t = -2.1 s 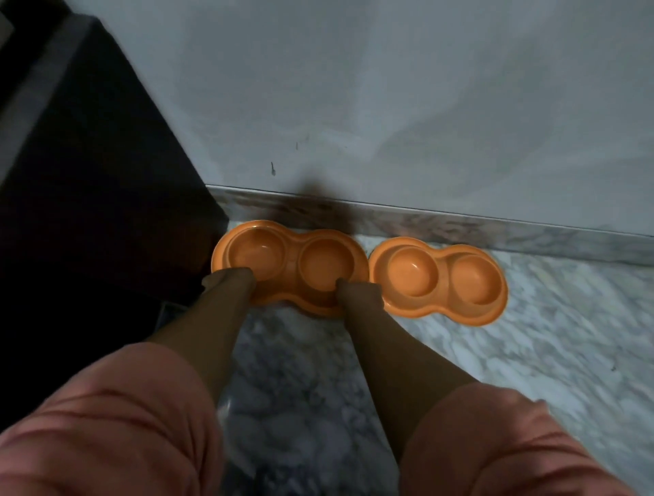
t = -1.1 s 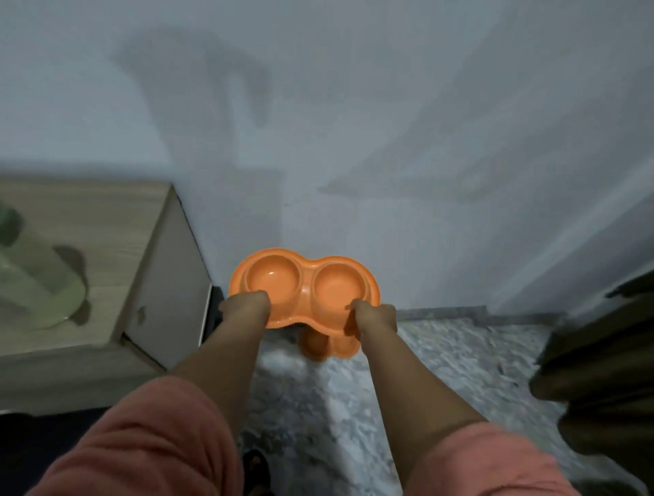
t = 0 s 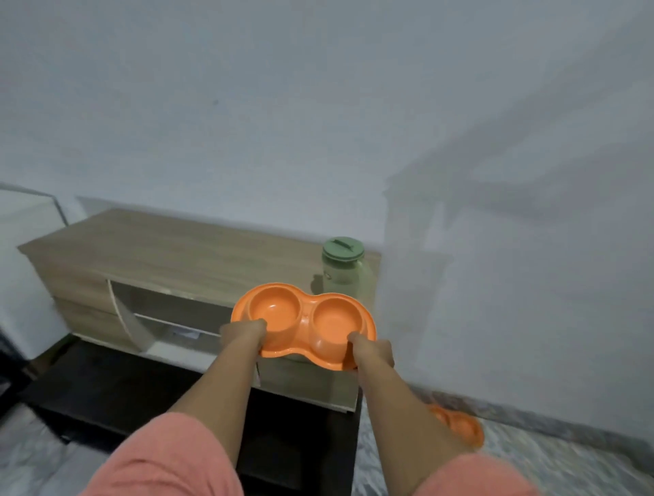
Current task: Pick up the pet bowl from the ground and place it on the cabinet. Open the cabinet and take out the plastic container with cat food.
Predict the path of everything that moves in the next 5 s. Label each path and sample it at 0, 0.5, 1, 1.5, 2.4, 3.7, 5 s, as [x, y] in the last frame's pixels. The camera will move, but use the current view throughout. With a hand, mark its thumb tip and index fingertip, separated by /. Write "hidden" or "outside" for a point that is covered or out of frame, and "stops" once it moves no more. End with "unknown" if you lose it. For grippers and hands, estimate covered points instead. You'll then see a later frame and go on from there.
orange double pet bowl: [305, 324] [254, 293] [263, 268] [263, 275] stops
wooden cabinet door: [307, 380] [307, 380] [307, 380] [307, 380] [311, 358] [304, 360] [363, 413]
left hand: [265, 326]/[245, 334] [216, 290]/[203, 303] [233, 267]/[220, 278] [236, 274]/[227, 288] [213, 305]/[219, 289] [229, 320]/[237, 294] [252, 338]/[246, 318]
right hand: [348, 336]/[367, 343] [288, 299]/[304, 308] [291, 269]/[305, 279] [288, 276]/[301, 287] [244, 319]/[258, 317] [228, 333]/[245, 320] [298, 369]/[326, 359]

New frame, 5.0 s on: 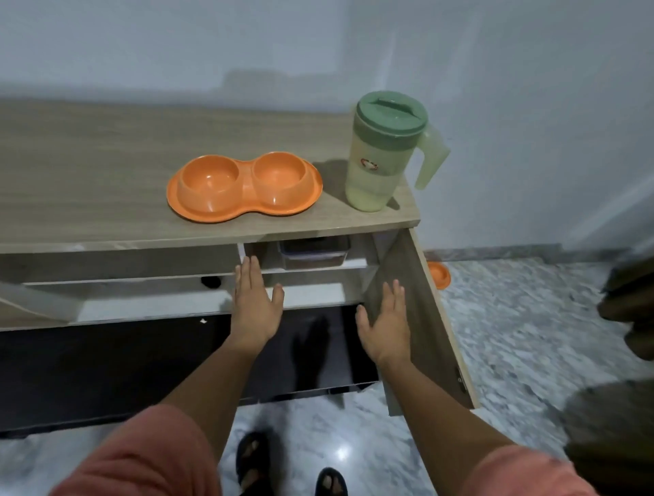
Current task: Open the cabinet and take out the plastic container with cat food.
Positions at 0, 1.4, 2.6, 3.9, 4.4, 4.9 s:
wooden cabinet door: [424, 317] [399, 253] stops
clear plastic cat food container: [314, 252] [316, 274] [221, 105] [235, 106] [242, 118] [240, 116]
clear container lid with blue label: [314, 244] [315, 264] [222, 56] [236, 97] [244, 110] [244, 109]
left hand: [275, 281]/[250, 255] [291, 278]/[284, 272] [137, 88]/[149, 94] [210, 114]/[214, 123] [193, 92]/[199, 118] [198, 94]/[186, 115]
right hand: [362, 304]/[389, 280] [341, 277]/[340, 278] [294, 98]/[298, 113] [263, 113]/[265, 122] [283, 100]/[287, 108] [285, 84]/[308, 106]

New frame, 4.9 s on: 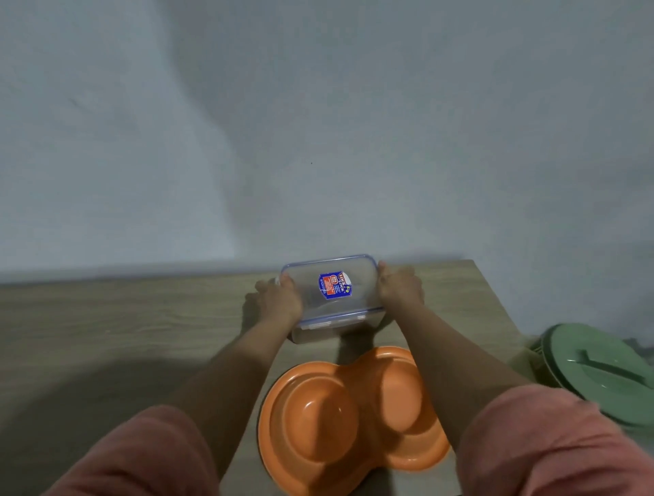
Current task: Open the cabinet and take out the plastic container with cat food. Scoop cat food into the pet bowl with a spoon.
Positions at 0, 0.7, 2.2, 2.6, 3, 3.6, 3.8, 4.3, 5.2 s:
clear plastic cat food container: [333, 304] [335, 307] [333, 306] [333, 306] [333, 306] [333, 298] [331, 303] [266, 366] outside
clear container lid with blue label: [333, 287] [337, 289] [170, 415] [172, 430] [172, 425] [172, 425] [172, 425] [172, 425] hidden
metal spoon: hidden hidden [335, 304] [335, 304] [335, 304] [335, 304] [335, 304] [335, 304] [203, 361]
left hand: [279, 274]/[259, 290] [323, 273]/[319, 252] [109, 414]/[119, 416] [114, 438]/[124, 437] [198, 333]/[205, 346] [288, 299]/[287, 312] [282, 312]/[285, 321] [221, 380]/[200, 360] outside/[69, 471]
right hand: [385, 261]/[405, 274] [351, 306]/[352, 313] [190, 392]/[219, 394] [183, 403]/[215, 406] [310, 324]/[316, 330] [382, 298]/[382, 306] [390, 303]/[381, 308] [354, 328]/[347, 345] [153, 463]/[155, 446]

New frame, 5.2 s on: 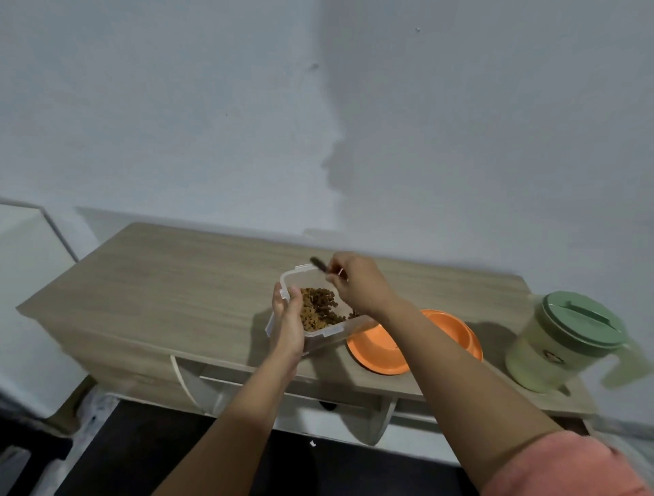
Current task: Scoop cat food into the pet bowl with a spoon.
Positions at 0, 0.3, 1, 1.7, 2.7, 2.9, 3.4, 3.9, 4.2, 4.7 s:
clear plastic cat food container: [325, 307] [324, 295] [325, 297] [333, 304] [328, 313] [335, 311] [342, 316] [337, 318] [335, 319] [326, 314]
metal spoon: [329, 272] [366, 271] [364, 286] [377, 281] [393, 260] [364, 278] [350, 308] [359, 302] [373, 294] [417, 302]
left hand: [296, 280]/[286, 279] [287, 281]/[275, 276] [295, 286]/[269, 283] [307, 316]/[279, 319] [304, 330]/[276, 336] [315, 328]/[279, 332] [321, 328]/[281, 328] [313, 337]/[283, 337] [313, 338]/[283, 339] [306, 333]/[278, 340]
right hand: [328, 273]/[327, 271] [378, 245]/[373, 247] [383, 269]/[370, 280] [409, 267]/[403, 274] [427, 243]/[414, 252] [388, 261]/[386, 279] [370, 295]/[365, 306] [392, 290]/[388, 296] [407, 288]/[403, 291] [442, 288]/[436, 304]

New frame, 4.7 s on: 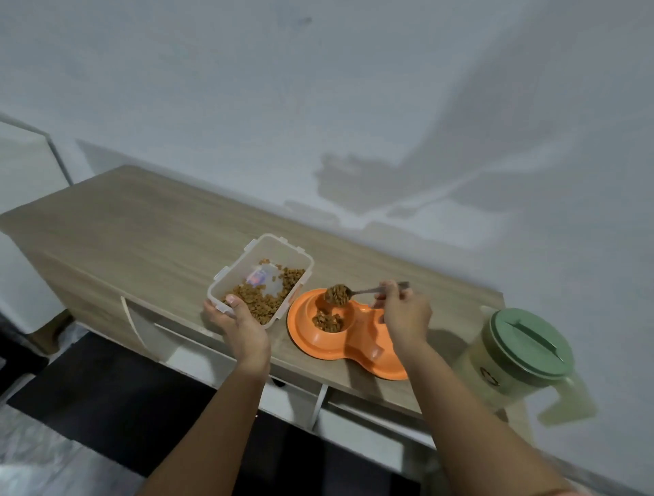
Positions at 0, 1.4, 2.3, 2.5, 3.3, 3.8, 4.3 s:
clear plastic cat food container: [262, 281] [268, 283] [250, 281] [254, 281] [260, 282] [262, 289] [329, 264]
metal spoon: [366, 291] [307, 284] [368, 288] [352, 297] [254, 281] [264, 294] [264, 294]
left hand: [230, 294]/[206, 297] [235, 294]/[208, 290] [219, 298]/[195, 300] [223, 295]/[197, 297] [217, 293]/[198, 292] [218, 285]/[218, 280] [303, 253]/[287, 244]
right hand: [389, 280]/[375, 294] [335, 276]/[327, 282] [397, 280]/[382, 287] [364, 288]/[356, 294] [254, 306]/[248, 296] [300, 279]/[314, 249] [375, 276]/[365, 281]

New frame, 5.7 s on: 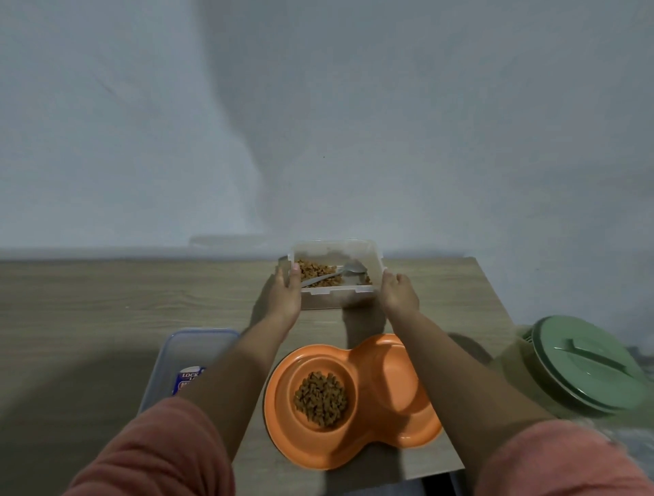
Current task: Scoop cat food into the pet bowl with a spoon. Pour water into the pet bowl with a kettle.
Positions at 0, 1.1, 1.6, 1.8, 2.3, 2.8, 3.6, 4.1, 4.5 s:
clear plastic cat food container: [335, 274] [349, 290] stops
green lidded water pitcher: [567, 373] [549, 392] [556, 387] [547, 380] [534, 383] [534, 412] [529, 405] [530, 401] [535, 405]
left hand: [295, 257]/[288, 259] [419, 442]/[389, 409] [426, 483]/[393, 445] [415, 493]/[391, 439] outside/[386, 437] outside/[383, 435] outside/[386, 437] outside/[387, 440] outside/[389, 440]
right hand: [388, 270]/[391, 279] [601, 350]/[572, 334] [636, 390]/[623, 355] [617, 407]/[609, 394] [598, 397]/[590, 378] [540, 402]/[597, 397] [528, 408]/[556, 384] [531, 403]/[560, 382] [536, 401]/[588, 395]

